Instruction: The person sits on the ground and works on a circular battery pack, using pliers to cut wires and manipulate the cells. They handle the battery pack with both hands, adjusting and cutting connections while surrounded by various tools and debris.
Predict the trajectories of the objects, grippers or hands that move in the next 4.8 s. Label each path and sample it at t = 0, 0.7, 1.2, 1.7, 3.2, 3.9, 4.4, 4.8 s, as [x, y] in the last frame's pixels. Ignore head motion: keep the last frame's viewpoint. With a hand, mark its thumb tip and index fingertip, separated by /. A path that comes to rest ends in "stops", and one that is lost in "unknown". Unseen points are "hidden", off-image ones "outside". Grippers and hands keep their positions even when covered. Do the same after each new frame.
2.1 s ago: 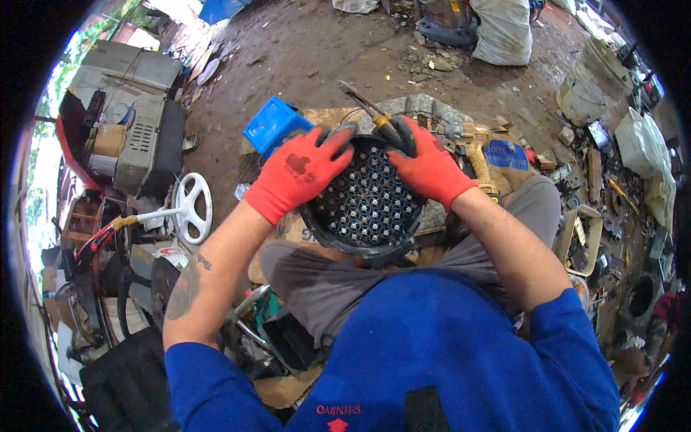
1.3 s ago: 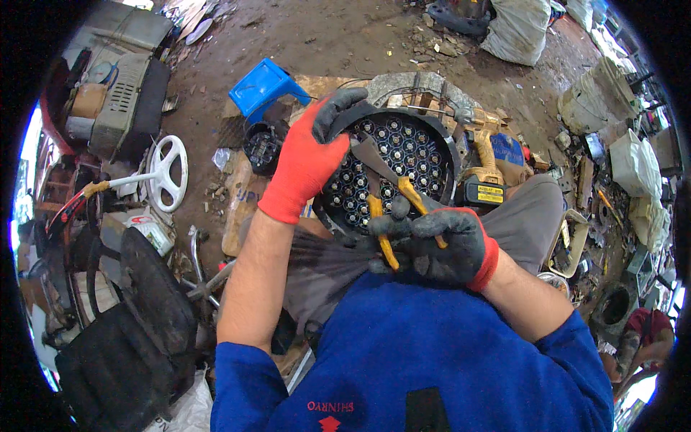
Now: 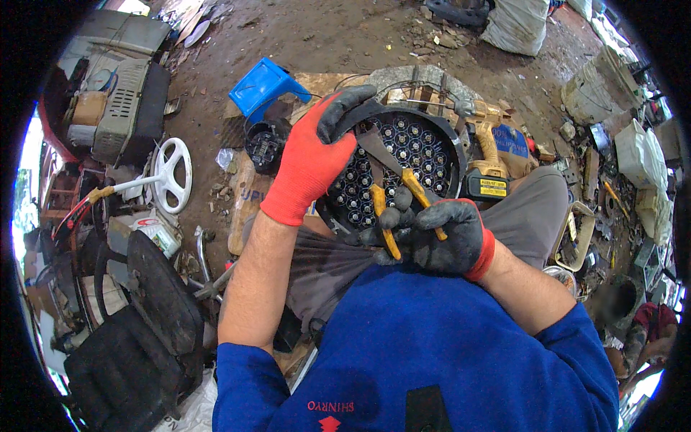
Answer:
round black battery pack housing: [391, 173] [388, 177] [396, 172] [400, 171] [395, 175] [387, 173] [375, 150] [373, 145]
yellow-handled pliers: [392, 179] [417, 172] [406, 177] [395, 182] [425, 189] [418, 102] [417, 89] [417, 88]
left hand: [351, 135]/[361, 95] [355, 137]/[367, 100] [359, 128]/[366, 90] [356, 134]/[373, 90] [360, 128]/[367, 87] [365, 128]/[347, 97] [388, 109]/[368, 95] [383, 103]/[365, 95]
right hand: [429, 220]/[400, 198] [440, 190]/[420, 190] [431, 192]/[415, 200] [414, 202]/[396, 207] [442, 225]/[415, 218] [421, 131]/[430, 84] [416, 116]/[431, 75] [412, 116]/[429, 77]

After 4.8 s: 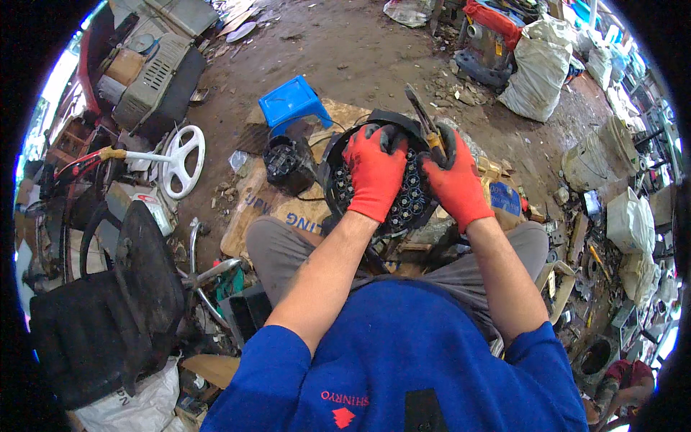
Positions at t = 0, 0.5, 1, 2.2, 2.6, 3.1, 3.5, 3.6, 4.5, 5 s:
round black battery pack housing: [384, 177] [402, 189] [411, 194] [409, 203] stops
yellow-handled pliers: [432, 136] [446, 145] [434, 216] [420, 205] [417, 204] [421, 206] [426, 210] [428, 210] [416, 215] [411, 216]
left hand: [401, 142]/[387, 133] [397, 144]/[387, 115] [400, 163]/[392, 119] [400, 184]/[386, 129] [400, 184]/[381, 128] [402, 186]/[379, 131] [403, 191]/[385, 134] [402, 192]/[383, 134] [389, 188]/[378, 140] [391, 191]/[376, 138]
right hand: [423, 158]/[443, 128] [441, 167]/[455, 133] [439, 235]/[422, 226] [432, 231]/[410, 236] [422, 232]/[396, 220] [430, 231]/[392, 211] [432, 235]/[401, 223] [431, 237]/[402, 228] [416, 240]/[382, 233] [411, 249]/[374, 231]

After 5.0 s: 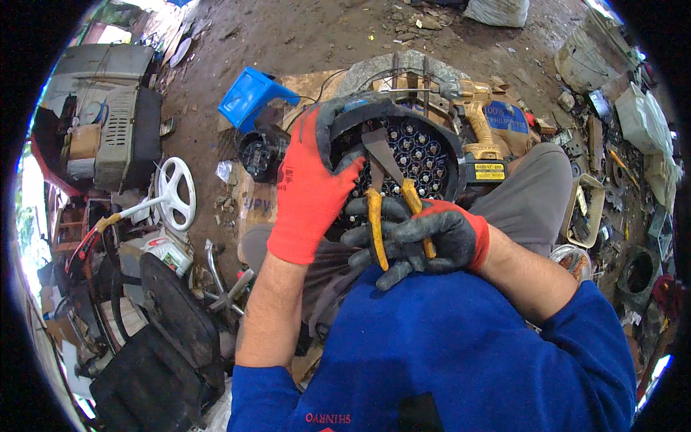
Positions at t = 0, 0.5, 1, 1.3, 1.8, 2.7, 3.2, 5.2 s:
round black battery pack housing: [392, 168] [394, 169] [395, 180] [409, 167] [414, 171] [405, 186] [406, 185] [346, 177]
yellow-handled pliers: [390, 186] [394, 186] [444, 180] [417, 188] [414, 191] [468, 180] [465, 183] [383, 112]
left hand: [361, 160]/[320, 107] [363, 160]/[323, 106] [373, 157]/[348, 100] [387, 148]/[364, 94] [381, 150]/[356, 98] [380, 147]/[373, 98] [386, 144]/[376, 96] [354, 149]/[334, 136]
right hand: [398, 229]/[353, 216] [400, 237]/[362, 221] [458, 213]/[441, 231] [414, 235]/[375, 215] [413, 241]/[373, 225] [491, 214]/[483, 226] [473, 209]/[468, 234] [366, 137]/[375, 106]

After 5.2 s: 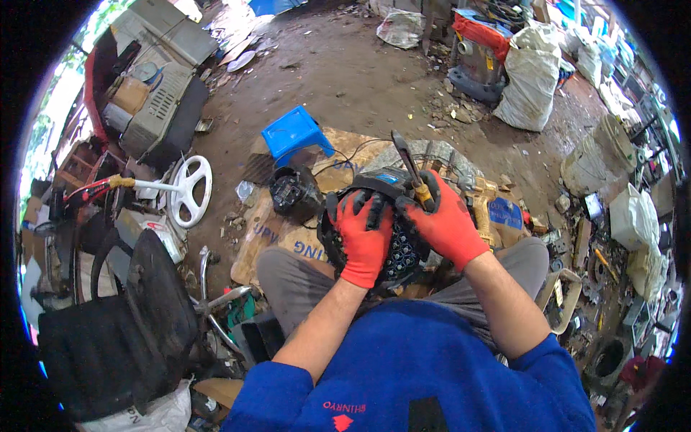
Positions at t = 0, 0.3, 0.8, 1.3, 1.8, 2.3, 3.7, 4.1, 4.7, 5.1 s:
round black battery pack housing: [378, 230] [374, 228] [376, 227] [379, 228] [380, 228] [379, 233] [398, 229] stops
yellow-handled pliers: [421, 190] [421, 191] [420, 193] [428, 193] [425, 195] [414, 198] [464, 190] [462, 187] [453, 190] [447, 192]
left hand: [388, 211]/[375, 196] [390, 205]/[375, 190] [397, 205]/[380, 190] [403, 206]/[384, 192] [398, 207]/[381, 190] [387, 204]/[370, 188] [264, 322]/[260, 315] [259, 342]/[253, 336] [387, 289]/[406, 271] [390, 283]/[407, 275]
right hand: [406, 204]/[416, 184] [404, 206]/[414, 183] [408, 209]/[414, 178] [412, 211]/[420, 178] [411, 214]/[422, 177] [406, 218]/[420, 177] [449, 203]/[455, 171] [444, 201]/[454, 170] [438, 204]/[445, 174] [434, 206]/[444, 174]

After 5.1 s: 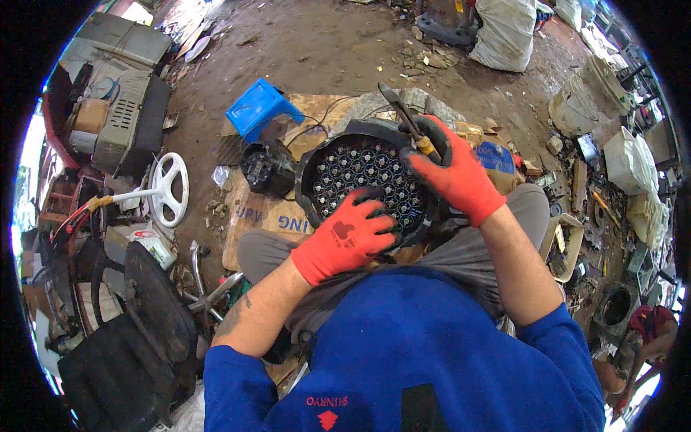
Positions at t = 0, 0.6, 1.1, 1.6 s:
round black battery pack housing: [367, 189] [377, 199] [394, 205] [408, 206]
yellow-handled pliers: [422, 141] [421, 146] [497, 241] [486, 270]
left hand: [374, 250]/[391, 239] [343, 162]/[345, 125] [346, 188]/[338, 147] [384, 193]/[378, 150]
right hand: [409, 159]/[416, 122] [411, 163]/[414, 121] [504, 271]/[503, 231] [500, 290]/[491, 275]

